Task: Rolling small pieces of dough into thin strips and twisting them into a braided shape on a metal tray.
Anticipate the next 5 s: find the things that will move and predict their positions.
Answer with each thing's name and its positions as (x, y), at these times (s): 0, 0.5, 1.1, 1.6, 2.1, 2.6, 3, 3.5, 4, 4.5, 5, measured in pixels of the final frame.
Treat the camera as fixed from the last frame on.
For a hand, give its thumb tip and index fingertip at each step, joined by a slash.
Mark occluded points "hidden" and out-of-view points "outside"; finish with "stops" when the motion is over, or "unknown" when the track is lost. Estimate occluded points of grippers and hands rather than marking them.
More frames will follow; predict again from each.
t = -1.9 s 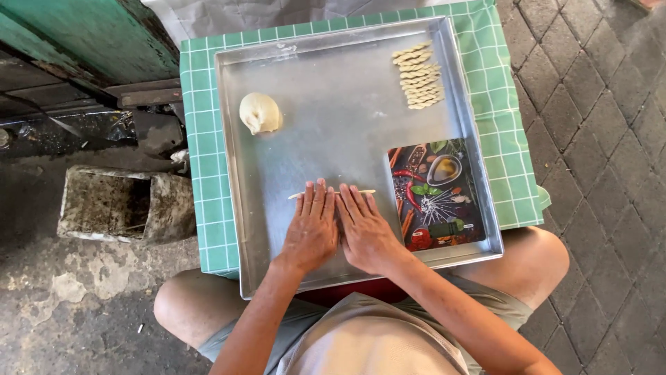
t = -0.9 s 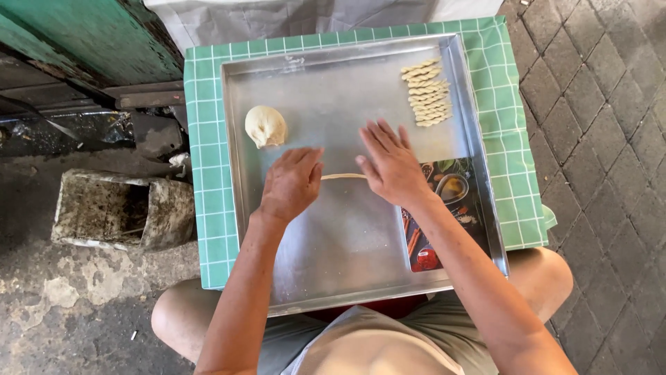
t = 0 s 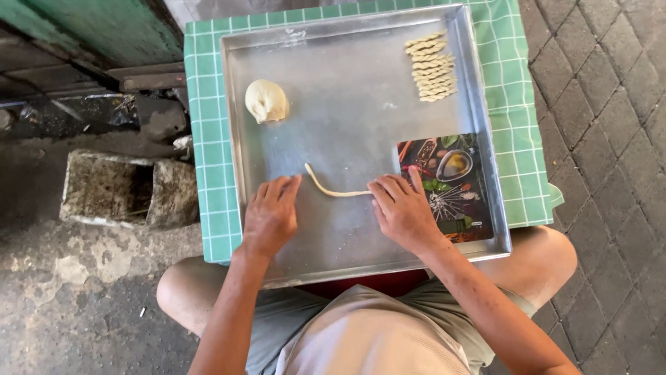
thin dough strip: (335, 194) (337, 191) (336, 183) (335, 165) (341, 166) (353, 144) (351, 149) (355, 148) (370, 220) (365, 202) (359, 199)
left hand: (291, 199)/(300, 180) (299, 198)/(295, 188) (332, 213)/(332, 180) (322, 172)/(321, 138) (327, 169)/(328, 168) (343, 139)/(348, 138) (352, 127)/(360, 120) (342, 125)/(361, 124) (356, 209)/(370, 222) (364, 200)/(355, 216) (350, 197)/(346, 213)
right hand: (373, 199)/(370, 186) (375, 201)/(369, 187) (341, 218)/(338, 179) (348, 178)/(349, 137) (389, 173)/(384, 145) (347, 153)/(341, 133) (344, 146)/(335, 128) (347, 152)/(336, 144) (368, 229)/(357, 224) (359, 215)/(348, 202) (355, 215)/(350, 206)

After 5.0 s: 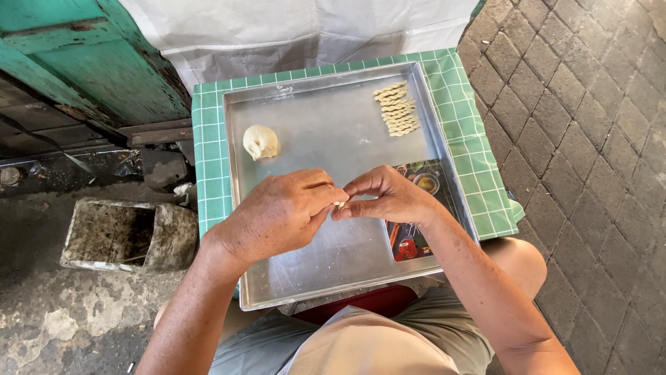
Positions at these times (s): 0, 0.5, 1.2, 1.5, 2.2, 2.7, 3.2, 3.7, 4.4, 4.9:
thin dough strip: (339, 204) (339, 204) (339, 205) (336, 203) (339, 195) (340, 192) (339, 193) (337, 190) (342, 195) (335, 196)
left hand: (331, 201)/(328, 213) (332, 198)/(333, 208) (332, 199)/(336, 202) (330, 201)/(332, 204) (333, 193)/(322, 200) (333, 189)/(332, 195) (328, 190)/(329, 194) (320, 185)/(326, 186) (314, 207)/(322, 201) (311, 204)/(317, 199)
right hand: (337, 219)/(333, 213) (336, 220)/(331, 213) (335, 222)/(329, 215) (336, 220)/(328, 212) (340, 202)/(336, 200) (340, 197)/(336, 197) (343, 200)/(340, 198) (347, 195)/(341, 190) (352, 198)/(348, 185) (352, 205)/(347, 192)

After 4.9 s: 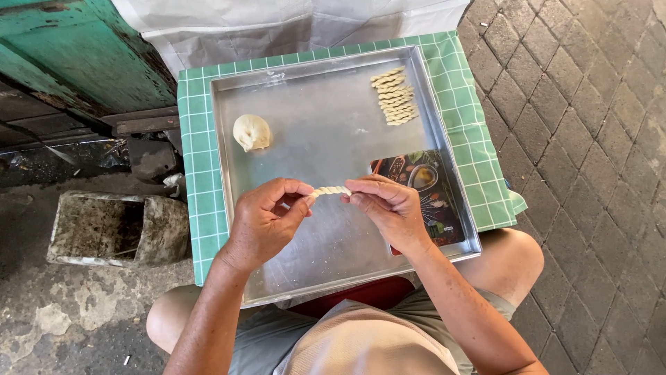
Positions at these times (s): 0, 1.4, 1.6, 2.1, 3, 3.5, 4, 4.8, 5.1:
thin dough strip: (331, 191) (350, 185) (379, 165) (403, 127) stops
left hand: (306, 199)/(312, 194) (325, 185)/(330, 178) (356, 167)/(359, 163) (390, 131)/(390, 130) (391, 137)/(389, 135) (389, 134)/(386, 133) (374, 138)/(373, 137) (396, 142)/(392, 135) (392, 136)/(389, 134)
right hand: (349, 199)/(343, 185) (374, 190)/(373, 186) (398, 168)/(399, 165) (420, 121)/(418, 122) (427, 126)/(421, 121) (419, 122)/(420, 121) (430, 129)/(430, 126) (420, 128)/(419, 123) (421, 129)/(421, 122)

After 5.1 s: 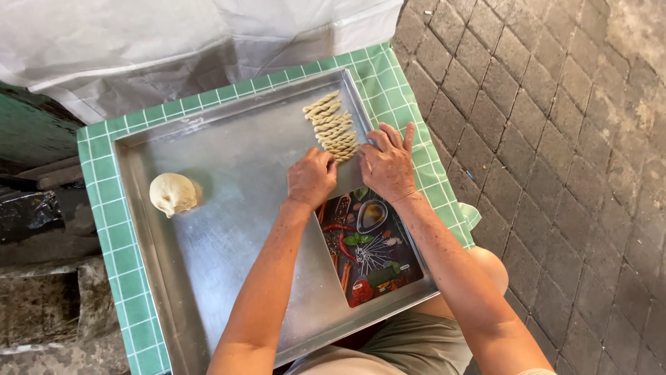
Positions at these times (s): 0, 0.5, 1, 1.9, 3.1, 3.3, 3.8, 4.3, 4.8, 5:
small dough piece: hidden hidden hidden hidden (247, 304) (261, 319) (355, 256) (363, 263) stops
left hand: (336, 167)/(333, 164) (258, 193)/(262, 189) (185, 210)/(170, 193) (183, 205)/(181, 208) (244, 302)/(245, 293) (263, 313)/(253, 285) (195, 317)/(192, 298) (195, 283)/(192, 271) (188, 222)/(175, 217) (185, 217)/(177, 208)
right hand: (363, 159)/(362, 152) (377, 167)/(370, 161) (278, 318)/(271, 319) (269, 348)/(262, 349) (255, 334)/(247, 312) (258, 327)/(252, 318) (357, 257)/(347, 251) (372, 248)/(366, 248) (421, 264)/(417, 259) (424, 269)/(421, 263)

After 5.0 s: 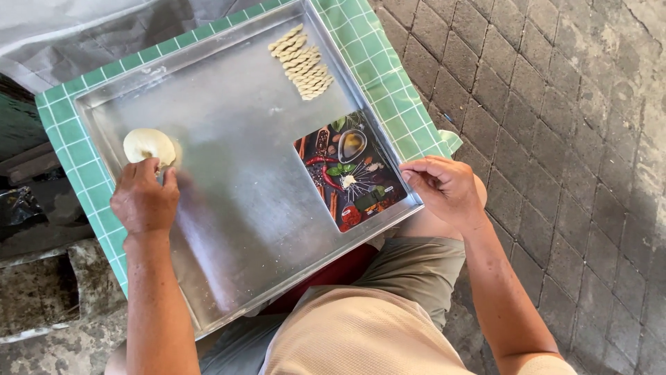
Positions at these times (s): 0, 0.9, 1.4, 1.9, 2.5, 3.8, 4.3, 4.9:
small dough piece: (348, 180) (348, 180) (348, 180) (348, 180) (346, 182) (347, 180) (328, 196) (285, 241)
left hand: (166, 171)/(156, 161) (157, 178)/(164, 175) (298, 238)/(296, 216) (267, 243)/(256, 219) (244, 250)/(238, 231) (223, 247)/(217, 232) (257, 246)/(252, 232) (287, 242)/(288, 241)
right hand: (406, 175)/(402, 171) (389, 186)/(386, 183) (326, 240)/(317, 225) (343, 217)/(335, 212) (353, 185)/(345, 174) (382, 162)/(373, 157) (331, 196)/(327, 199) (288, 249)/(284, 236)

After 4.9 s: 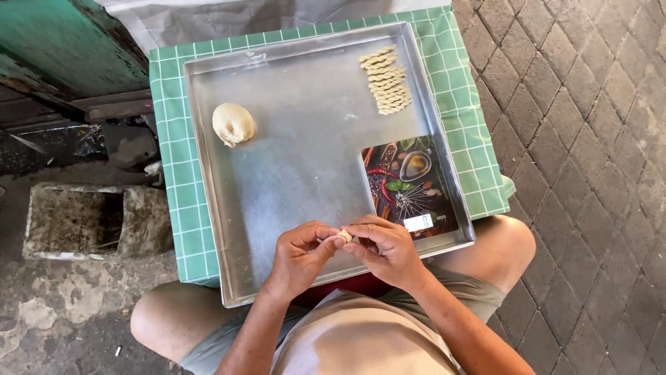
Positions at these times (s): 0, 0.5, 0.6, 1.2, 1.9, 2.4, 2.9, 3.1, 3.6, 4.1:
small dough piece: (344, 236) (354, 247) (354, 245) (347, 241) (341, 236) (343, 240) (341, 242) (336, 239) (341, 244) hidden
left hand: (341, 239)/(343, 238) (347, 252)/(350, 241) (351, 255)/(353, 240) (345, 245)/(346, 233) (337, 249)/(338, 238) (330, 240)/(333, 222) (329, 235)/(343, 232) (341, 243)/(340, 227) (334, 239)/(339, 229) (339, 247)/(342, 236)
right hand: (345, 246)/(344, 232) (357, 246)/(357, 251) (357, 244)/(358, 246) (346, 246)/(351, 235) (339, 244)/(341, 239) (347, 242)/(343, 234) (338, 246)/(340, 235) (340, 244)/(337, 238) (341, 244)/(340, 238) (338, 245)/(339, 231)

